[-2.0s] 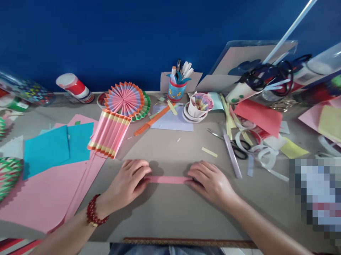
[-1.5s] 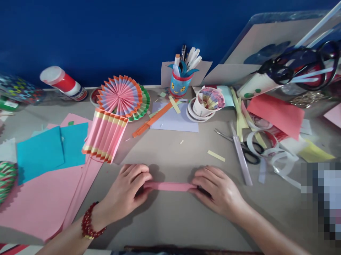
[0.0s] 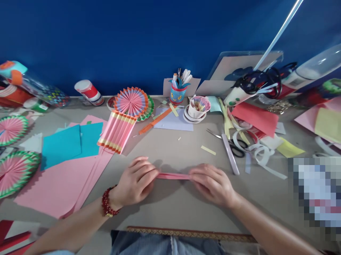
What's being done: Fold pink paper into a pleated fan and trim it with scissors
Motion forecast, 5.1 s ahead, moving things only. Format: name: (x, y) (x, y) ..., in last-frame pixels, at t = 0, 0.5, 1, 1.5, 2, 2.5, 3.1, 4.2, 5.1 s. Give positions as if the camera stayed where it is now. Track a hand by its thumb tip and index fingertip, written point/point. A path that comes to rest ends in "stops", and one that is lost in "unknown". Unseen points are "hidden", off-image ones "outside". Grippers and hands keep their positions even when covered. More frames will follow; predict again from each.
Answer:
pleated pink paper with orange and yellow edges: (174, 176) (176, 182) (181, 177) (178, 181) (165, 200) (176, 187) (181, 178) (197, 171) (195, 168)
left hand: (151, 178)/(161, 174) (160, 183)/(162, 183) (177, 180)/(174, 185) (185, 182)/(179, 185) (185, 182)/(180, 187) (184, 183)/(178, 186) (183, 184)/(179, 186) (180, 181)/(181, 177) (180, 183)/(178, 176)
right hand: (196, 180)/(190, 179) (189, 185)/(188, 182) (182, 179)/(186, 179) (186, 178)/(188, 177) (182, 177)/(189, 183) (190, 174)/(189, 170) (181, 178)/(184, 175) (183, 177)/(185, 180) (199, 164)/(197, 169)

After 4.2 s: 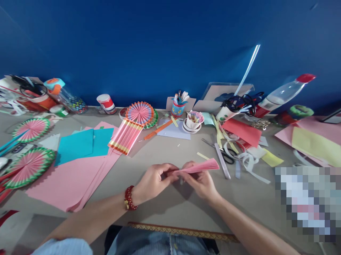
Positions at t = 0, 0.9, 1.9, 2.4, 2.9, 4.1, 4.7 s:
pleated pink paper with orange and yellow edges: (193, 169) (191, 166) (184, 174) (183, 178) (183, 165) (170, 159) (162, 166)
left hand: (179, 176)/(180, 174) (178, 178)/(177, 174) (173, 174)/(178, 171) (175, 177)/(181, 179) (172, 170)/(173, 168) (157, 153)/(162, 154) (165, 158)/(167, 159)
right hand: (181, 172)/(183, 177) (194, 162)/(193, 167) (189, 176)/(190, 175) (185, 180)/(186, 181) (197, 162)/(197, 166) (185, 178)/(178, 176) (183, 165)/(178, 157)

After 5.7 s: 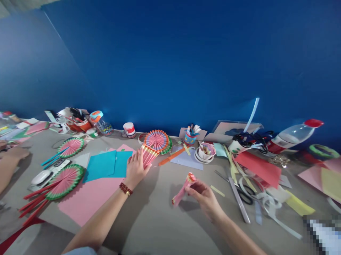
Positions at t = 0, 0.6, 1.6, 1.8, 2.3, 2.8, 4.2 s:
pleated pink paper with orange and yellow edges: (183, 190) (182, 191) (194, 185) (198, 183) (193, 199) (194, 202) (190, 201)
pleated pink paper with orange and yellow edges: (148, 157) (145, 162) (179, 194) (181, 192) (178, 190) (181, 190) (177, 197)
left hand: (150, 162)/(143, 147) (142, 157)/(140, 146) (174, 179)/(175, 164) (177, 181)/(175, 163) (173, 176)/(173, 163) (173, 181)/(173, 164) (183, 187)/(184, 191)
right hand: (187, 188)/(187, 187) (185, 188)/(186, 188) (190, 192)/(191, 188) (196, 191)/(197, 189) (196, 200)/(194, 194) (195, 201)/(193, 197) (192, 192)/(192, 190)

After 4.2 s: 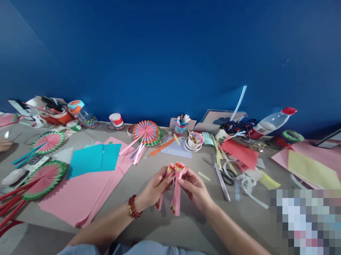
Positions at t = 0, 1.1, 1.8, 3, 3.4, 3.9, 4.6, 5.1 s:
pleated pink paper with orange and yellow edges: (177, 188) (169, 188) (169, 192) (169, 194) (169, 194) (167, 194) (171, 195) (173, 199)
pleated pink paper with orange and yellow edges: (165, 186) (167, 188) (167, 192) (168, 194) (167, 194) (165, 194) (169, 195) (170, 198)
left hand: (172, 176)/(173, 179) (165, 178)/(173, 181) (166, 183)/(176, 183) (169, 181)/(177, 181) (169, 181)/(177, 180) (168, 179)/(177, 180) (175, 186)/(179, 192) (180, 193)/(179, 189)
right hand: (180, 180)/(180, 177) (172, 186)/(172, 185) (171, 188)/(173, 187) (172, 184)/(173, 187) (172, 186)/(173, 188) (172, 184)/(171, 188) (176, 188)/(176, 182) (181, 179)/(181, 178)

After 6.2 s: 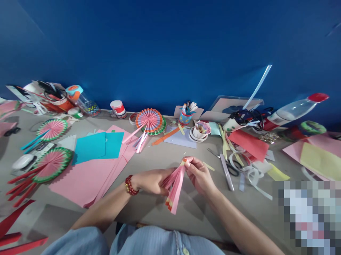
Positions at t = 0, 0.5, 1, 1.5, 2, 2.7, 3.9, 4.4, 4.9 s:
pleated pink paper with orange and yellow edges: (177, 186) (176, 187) (175, 179) (177, 173) (177, 173) (178, 175) (184, 170) (187, 171) (190, 169)
pleated pink paper with orange and yellow edges: (172, 178) (173, 187) (175, 179) (176, 174) (177, 174) (177, 175) (184, 170) (187, 170) (190, 168)
left hand: (169, 194)/(184, 176) (167, 205)/(187, 185) (179, 189)/(182, 187) (177, 180)/(181, 185) (176, 179)/(180, 186) (180, 185)/(182, 183) (178, 175)/(185, 177) (176, 175)/(183, 179) (175, 176)/(180, 180)
right hand: (186, 162)/(185, 163) (184, 163)/(184, 165) (185, 162)/(185, 163) (187, 160)/(187, 161) (188, 161)/(187, 161) (188, 162)/(188, 162) (190, 171)/(190, 169) (181, 177)/(182, 177) (191, 170)/(190, 170)

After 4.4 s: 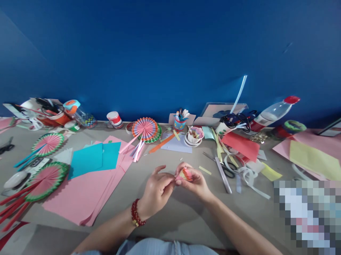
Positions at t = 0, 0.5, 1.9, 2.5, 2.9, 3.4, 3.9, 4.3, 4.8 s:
pleated pink paper with orange and yellow edges: (182, 176) (185, 174) (190, 175) (192, 174) (191, 174) (189, 172) (187, 178) (185, 181) (180, 181)
pleated pink paper with orange and yellow edges: (182, 175) (185, 173) (190, 173) (192, 173) (191, 172) (189, 170) (187, 176) (185, 177) (180, 179)
left hand: (172, 181)/(180, 185) (172, 182)/(176, 186) (169, 187)/(173, 186) (170, 186)/(168, 180) (168, 185)/(169, 184) (171, 185)/(165, 169) (169, 182)/(174, 184) (171, 182)/(175, 184) (172, 182)/(172, 186)
right hand: (177, 183)/(178, 182) (185, 175)/(185, 175) (193, 175)/(194, 176) (195, 174)/(195, 175) (194, 173)/(194, 175) (189, 173)/(191, 175) (183, 182)/(186, 178) (176, 189)/(180, 183) (184, 188)/(186, 177)

